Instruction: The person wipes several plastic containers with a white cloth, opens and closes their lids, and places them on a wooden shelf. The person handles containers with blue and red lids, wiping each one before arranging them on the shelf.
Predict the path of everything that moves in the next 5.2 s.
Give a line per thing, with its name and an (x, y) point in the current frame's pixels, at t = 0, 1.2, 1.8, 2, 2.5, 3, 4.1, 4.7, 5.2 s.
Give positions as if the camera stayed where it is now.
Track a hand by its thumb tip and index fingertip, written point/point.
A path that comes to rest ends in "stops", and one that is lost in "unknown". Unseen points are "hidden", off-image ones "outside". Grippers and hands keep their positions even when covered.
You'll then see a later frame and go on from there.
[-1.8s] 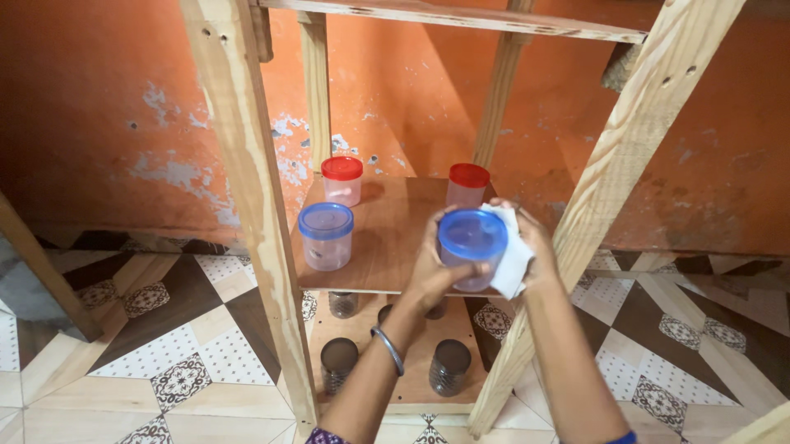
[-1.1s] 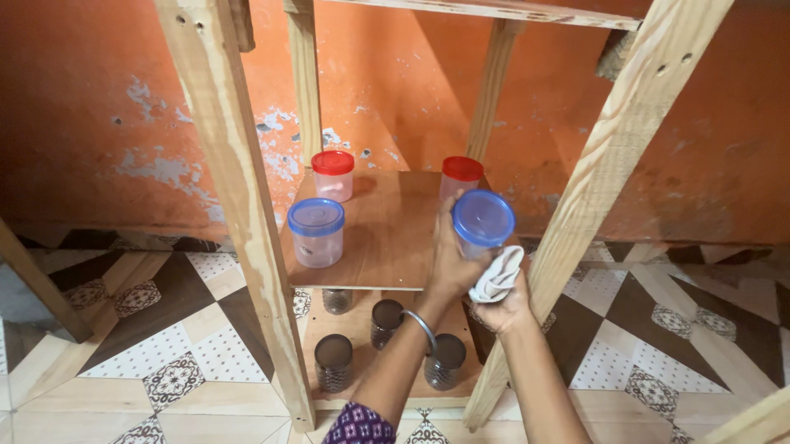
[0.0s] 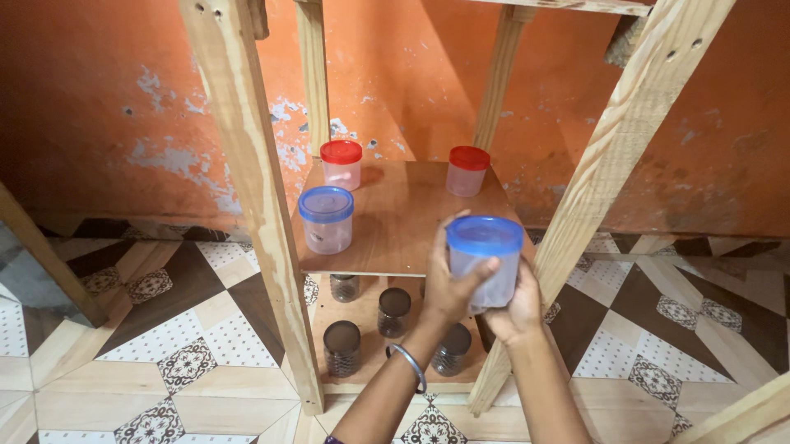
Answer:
clear container with blue lid: (484, 260) (426, 243) (441, 237) (422, 237) (439, 249) (423, 245) (418, 250) (453, 266) (439, 235)
white cloth: hidden (442, 238) (489, 251) (467, 255) (467, 286) (466, 276) (442, 271) (478, 301) (484, 286)
left hand: (497, 264)/(466, 214) (436, 277)/(415, 206) (465, 271)/(410, 196) (414, 228)/(392, 208) (468, 259)/(405, 234) (442, 269)/(397, 211) (393, 234)/(405, 231) (474, 300)/(420, 246) (448, 264)/(406, 194)
right hand: (521, 244)/(486, 235) (455, 266)/(431, 246) (491, 213)/(475, 203) (475, 250)/(466, 222) (480, 266)/(462, 250) (470, 296)/(468, 272) (433, 296)/(435, 264) (491, 260)/(456, 252) (488, 284)/(487, 262)

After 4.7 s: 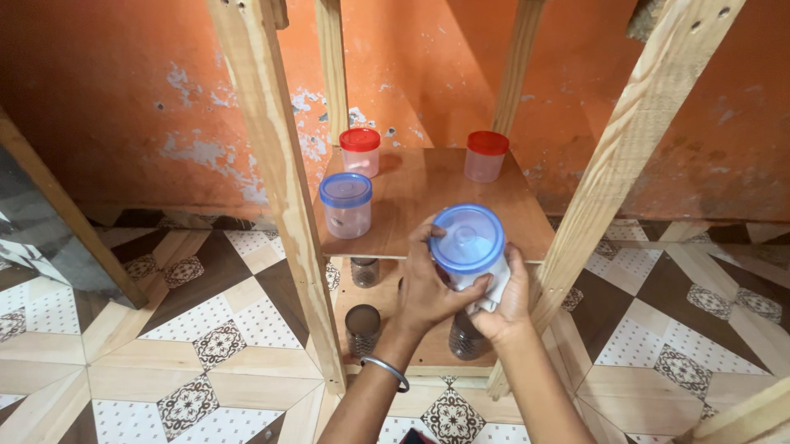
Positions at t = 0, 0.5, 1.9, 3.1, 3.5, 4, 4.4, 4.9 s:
clear container with blue lid: (469, 248) (455, 217) (463, 245) (469, 248) (461, 256) (472, 281) (484, 262) (479, 242)
white cloth: (495, 285) (501, 269) (504, 251) (494, 302) (530, 266) (511, 260) (508, 308) (462, 255)
left hand: (489, 281)/(437, 228) (465, 247)/(422, 176) (457, 231)/(455, 218) (494, 272)/(463, 209) (482, 282)/(431, 204) (476, 287)/(442, 219) (498, 301)/(453, 210) (481, 282)/(446, 197)
right hand: (509, 244)/(473, 237) (505, 267)/(505, 246) (523, 232)/(498, 211) (510, 256)/(478, 263) (539, 279)/(543, 252) (517, 271)/(516, 236) (514, 273)/(502, 272) (496, 275)/(474, 251)

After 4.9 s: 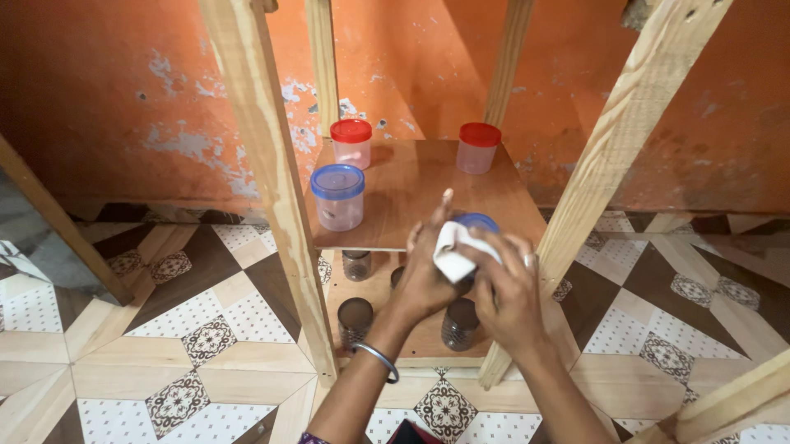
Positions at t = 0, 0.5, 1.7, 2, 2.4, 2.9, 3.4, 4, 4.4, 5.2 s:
clear container with blue lid: (473, 237) (497, 225) (481, 215) (488, 211) (494, 209) (494, 209) (494, 209) (483, 206) (470, 220) (463, 216)
white cloth: (458, 250) (478, 226) (493, 269) (494, 254) (474, 152) (472, 153) (469, 222) (463, 387) stops
clear container with blue lid: (338, 196) (338, 196) (343, 199) (355, 196) stops
left hand: (475, 276)/(441, 191) (502, 256)/(467, 175) (363, 198)/(357, 178) (382, 179)/(366, 151) (371, 131)/(359, 131) (356, 144)/(367, 129) (378, 160)/(373, 144) (406, 178)/(390, 149) (482, 233)/(459, 186) (451, 191)/(443, 188)
right hand: (491, 270)/(469, 245) (507, 248)/(486, 223) (497, 225)/(486, 203) (505, 214)/(493, 182) (491, 139)/(483, 121) (480, 139)/(480, 134) (442, 359)/(439, 355) (465, 203)/(478, 173) (507, 181)/(479, 185) (498, 195)/(480, 182)

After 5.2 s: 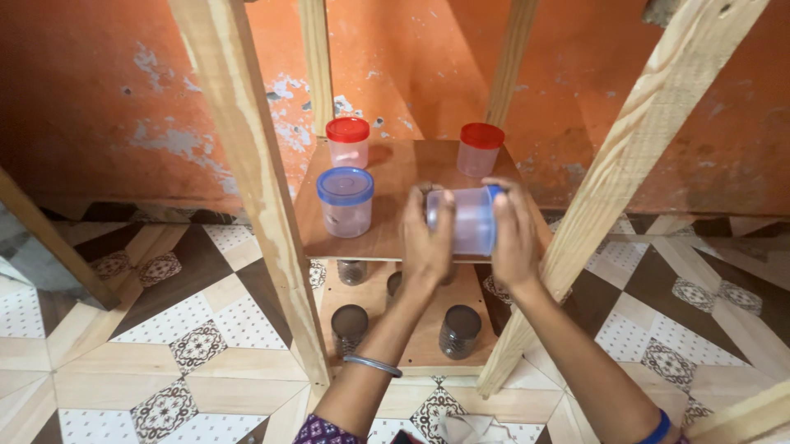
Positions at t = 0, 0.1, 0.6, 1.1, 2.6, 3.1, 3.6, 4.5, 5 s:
clear container with blue lid: (465, 221) (473, 222) (474, 217) (495, 212) (504, 218) (504, 218) (493, 214) (483, 211) (482, 206)
clear container with red lid: (479, 149) (479, 149) (479, 149) (479, 149) (470, 158) (460, 154) (465, 155) stops
left hand: (453, 196)/(444, 191) (469, 206)/(445, 186) (441, 190)/(451, 200) (370, 197)/(355, 173) (367, 146)/(358, 132) (363, 145)/(360, 132) (380, 191)/(358, 167) (376, 205)/(376, 175) (389, 145)/(374, 144)
right hand: (503, 200)/(484, 185) (507, 186)/(477, 189) (493, 201)/(483, 175) (478, 192)/(494, 176) (463, 157)/(465, 149) (460, 159)/(461, 137) (477, 200)/(494, 167) (459, 196)/(483, 172) (469, 144)/(470, 146)

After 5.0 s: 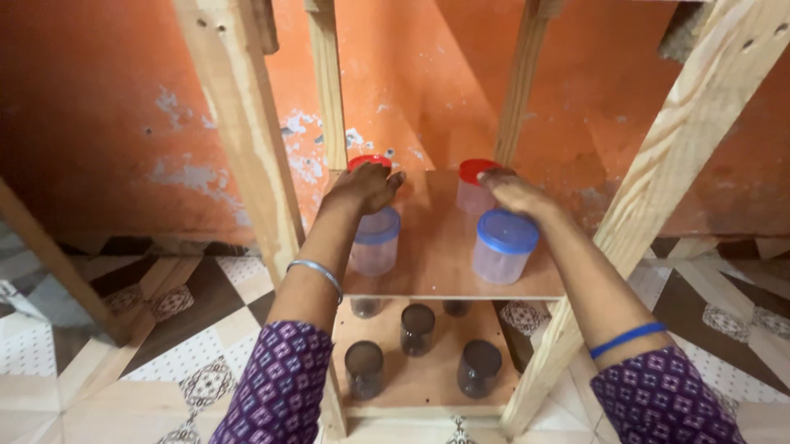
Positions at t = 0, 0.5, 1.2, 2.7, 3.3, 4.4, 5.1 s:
clear container with blue lid: (504, 245) (504, 245) (504, 245) (504, 245) (504, 245) (495, 234) (484, 269)
left hand: (400, 176)/(384, 175) (387, 174)/(380, 165) (388, 205)/(375, 176) (382, 377)/(374, 348) (408, 310)/(402, 270) (480, 268)/(453, 208) (450, 222)/(472, 244)
right hand: (480, 172)/(480, 173) (474, 166)/(478, 163) (481, 233)/(487, 194) (472, 389)/(472, 347) (479, 310)/(488, 270) (517, 223)/(510, 195) (495, 287)/(498, 235)

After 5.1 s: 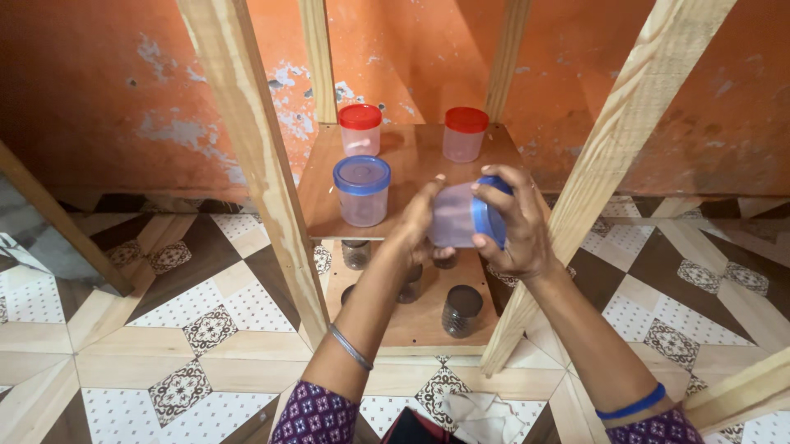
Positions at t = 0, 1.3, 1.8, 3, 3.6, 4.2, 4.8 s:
clear container with blue lid: (469, 216) (439, 209) (435, 234) (499, 222) (474, 177) (484, 203) (482, 182)
white cloth: (481, 417) (481, 417) (463, 421) (517, 172) (528, 184) (489, 194) (513, 279)
left hand: (438, 173)/(459, 195) (445, 208)/(419, 168) (438, 212)/(416, 197) (526, 241)/(473, 197) (492, 208)/(462, 123) (505, 220)/(474, 134) (507, 193)/(458, 128)
right hand: (476, 228)/(482, 181) (462, 382)/(469, 365) (460, 420)/(464, 402) (533, 212)/(498, 201) (534, 228)/(528, 190) (505, 192)/(493, 177) (523, 251)/(510, 253)

